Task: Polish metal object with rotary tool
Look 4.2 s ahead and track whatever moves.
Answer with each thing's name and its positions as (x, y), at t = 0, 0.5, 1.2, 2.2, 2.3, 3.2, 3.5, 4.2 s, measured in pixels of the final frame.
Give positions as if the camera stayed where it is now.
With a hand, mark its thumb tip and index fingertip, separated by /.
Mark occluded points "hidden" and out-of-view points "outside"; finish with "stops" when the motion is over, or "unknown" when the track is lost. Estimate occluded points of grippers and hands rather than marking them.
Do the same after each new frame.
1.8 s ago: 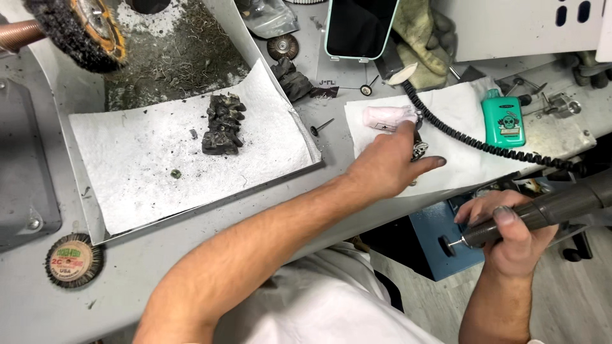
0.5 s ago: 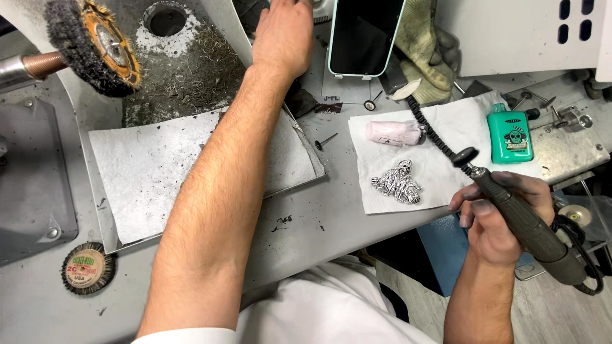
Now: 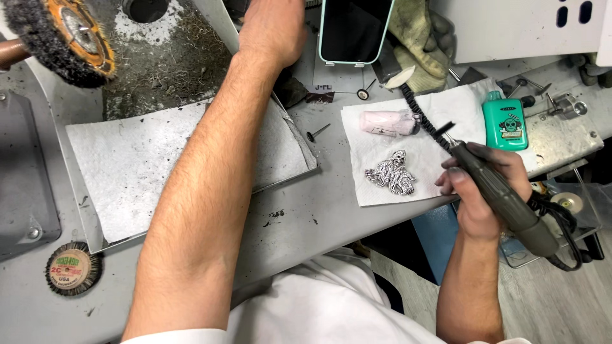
dark grey rotary tool handpiece: (499, 196) (475, 178) (457, 175) (468, 182) (474, 186) (484, 194) (480, 193) (478, 191)
right hand: (455, 170)/(476, 151) (438, 157)/(455, 135) (427, 147)/(444, 133) (442, 152)/(461, 142) (454, 157)/(470, 147) (469, 165)/(486, 156) (463, 162)/(482, 154) (458, 161)/(475, 154)

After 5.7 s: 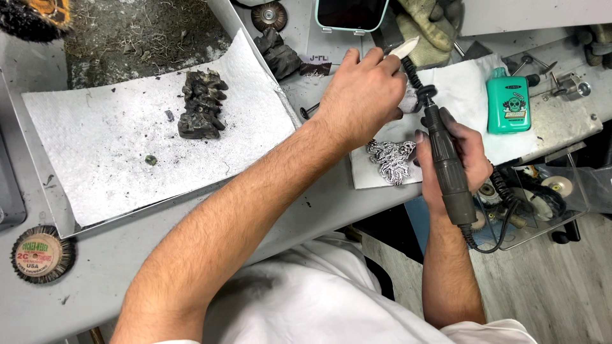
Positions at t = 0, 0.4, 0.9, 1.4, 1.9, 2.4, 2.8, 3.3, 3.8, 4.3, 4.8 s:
dark grey rotary tool handpiece: (447, 164) (457, 167) (497, 172) (483, 181) (410, 160) (419, 198) (390, 186) (393, 184) (391, 186) (402, 183) (424, 172)
ornate silver pendant: (391, 159) (391, 159) (400, 161) (331, 155) (269, 184) (233, 186) (239, 186) (248, 191) (248, 191) (252, 189) (254, 195)
left hand: (398, 116)/(391, 86) (413, 126)/(395, 94) (396, 189)/(395, 127) (334, 134)/(334, 129) (240, 164)/(306, 152) (205, 169)/(282, 139) (219, 178)/(258, 143) (228, 183)/(266, 148) (230, 181)/(267, 149) (230, 181)/(270, 147) (236, 171)/(291, 150)
right hand: (420, 135)/(447, 124) (434, 138)/(461, 125) (473, 141)/(502, 129) (461, 171)/(464, 138) (415, 177)/(381, 166) (399, 207)/(409, 175) (375, 197)/(371, 172) (377, 196)/(375, 171) (371, 197)/(370, 174) (385, 197)/(378, 173) (418, 186)/(392, 172)

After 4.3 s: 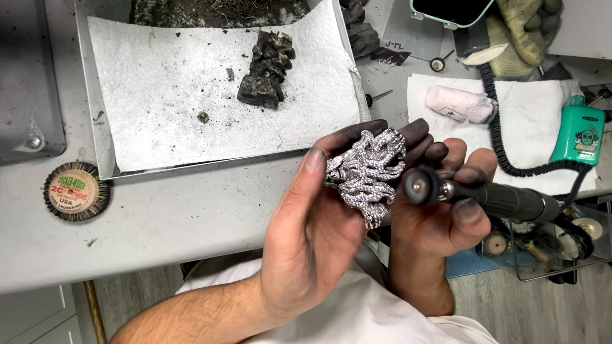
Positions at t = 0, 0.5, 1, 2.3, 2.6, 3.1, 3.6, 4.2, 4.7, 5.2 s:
dark grey rotary tool handpiece: (494, 198) (529, 191) (477, 132) (459, 126) (458, 131) (464, 137) (474, 151) (480, 163) (492, 151) (482, 150)
ornate silver pendant: (368, 173) (366, 179) (344, 184) (327, 185) (330, 186) (337, 188) (338, 194) (339, 194) (342, 210) (337, 208)
left hand: (318, 158)/(366, 130) (329, 149)/(380, 138) (338, 129)/(386, 151) (329, 129)/(354, 149) (332, 130)/(355, 151) (334, 132)/(365, 148) (340, 142)/(377, 155) (337, 145)/(379, 147) (348, 160)/(390, 162) (348, 161)/(386, 163)
right hand: (470, 209)/(463, 181) (517, 205)/(484, 183) (458, 157)/(425, 151) (434, 136)/(407, 138) (427, 139)/(409, 142) (417, 151)/(410, 153) (446, 162)/(427, 156) (432, 173)/(426, 164) (468, 169)/(435, 160) (442, 162)/(431, 162)

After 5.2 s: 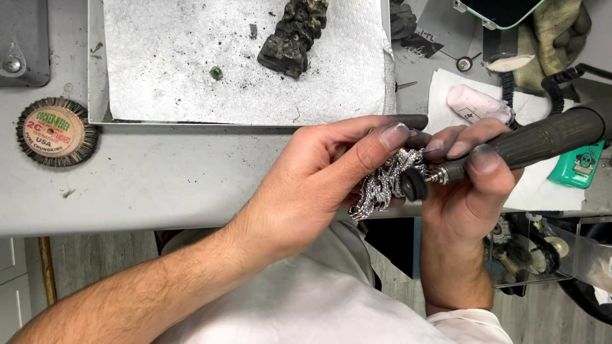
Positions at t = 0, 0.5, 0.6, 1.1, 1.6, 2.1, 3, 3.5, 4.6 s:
dark grey rotary tool handpiece: (521, 148) (522, 151) (522, 149) (529, 150) (541, 157) (544, 168) (555, 153) (560, 157) (549, 158)
ornate silver pendant: (384, 182) (383, 183) (384, 181) (386, 180) (395, 180) (399, 177) (401, 181) (404, 183) (385, 160)
left hand: (399, 134)/(430, 145) (398, 141)/(430, 132) (398, 139)/(431, 130) (398, 140)/(429, 126) (395, 147)/(423, 127) (388, 152)/(412, 128) (396, 156)/(422, 132) (393, 157)/(414, 140) (354, 120)/(397, 121)
right hand: (477, 154)/(460, 155) (480, 152)/(462, 156) (483, 150)/(464, 153) (489, 146)/(473, 148) (496, 149)/(479, 151) (496, 153)/(480, 158) (511, 143)/(492, 151) (519, 143)/(497, 144) (504, 154)/(480, 159)

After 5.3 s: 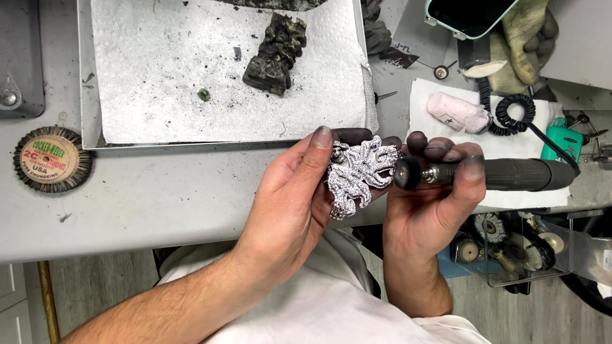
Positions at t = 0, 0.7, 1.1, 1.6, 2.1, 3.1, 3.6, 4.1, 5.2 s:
dark grey rotary tool handpiece: (500, 174) (498, 139) (499, 143) (524, 166) (465, 243) (413, 262) (411, 269) (403, 266) (458, 122)
ornate silver pendant: (361, 173) (360, 181) (358, 182) (357, 169) (345, 155) (337, 144) (337, 154) (337, 155) (337, 166)
left hand: (326, 136)/(364, 135) (360, 130)/(383, 155) (360, 131)/(377, 158) (337, 121)/(363, 141) (322, 113)/(358, 123) (306, 100)/(355, 119) (318, 107)/(338, 117) (320, 111)/(335, 120) (334, 102)/(346, 130)
right hand: (473, 168)/(450, 163) (448, 145)/(435, 158) (435, 152)/(429, 153) (489, 168)/(473, 157) (426, 211)/(461, 190) (381, 218)/(424, 207) (363, 214)/(402, 198) (358, 211)/(388, 197) (453, 140)/(421, 121)

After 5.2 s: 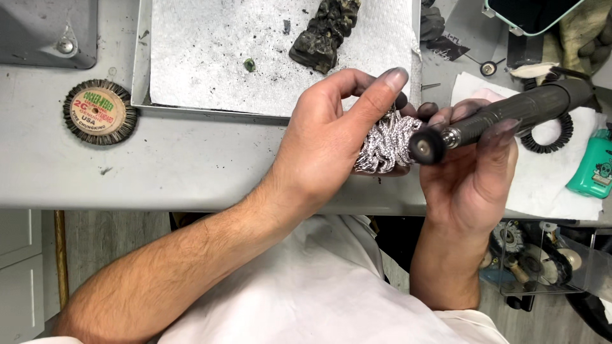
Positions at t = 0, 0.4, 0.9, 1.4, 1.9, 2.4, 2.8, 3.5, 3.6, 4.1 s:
dark grey rotary tool handpiece: (516, 113) (512, 114) (516, 118) (523, 134) (514, 161) (510, 161) (527, 133) (535, 138) (536, 150) (519, 184)
ornate silver pendant: (388, 142) (386, 145) (389, 147) (397, 136) (397, 127) (398, 125) (397, 126) (412, 127) (414, 127) (421, 127)
left hand: (399, 75)/(401, 108) (404, 82)/(389, 111) (410, 83)/(397, 109) (394, 70)/(393, 96) (381, 66)/(385, 89) (381, 69)/(383, 86) (406, 69)/(385, 96) (412, 74)/(401, 91) (413, 73)/(409, 89) (410, 72)/(411, 81)
right hand: (509, 130)/(473, 109) (490, 129)/(460, 118) (477, 136)/(460, 122) (498, 144)/(471, 129) (489, 157)/(466, 140) (494, 160)/(469, 140) (497, 139)/(466, 128) (518, 157)/(481, 136) (507, 174)/(482, 144) (479, 191)/(482, 170)

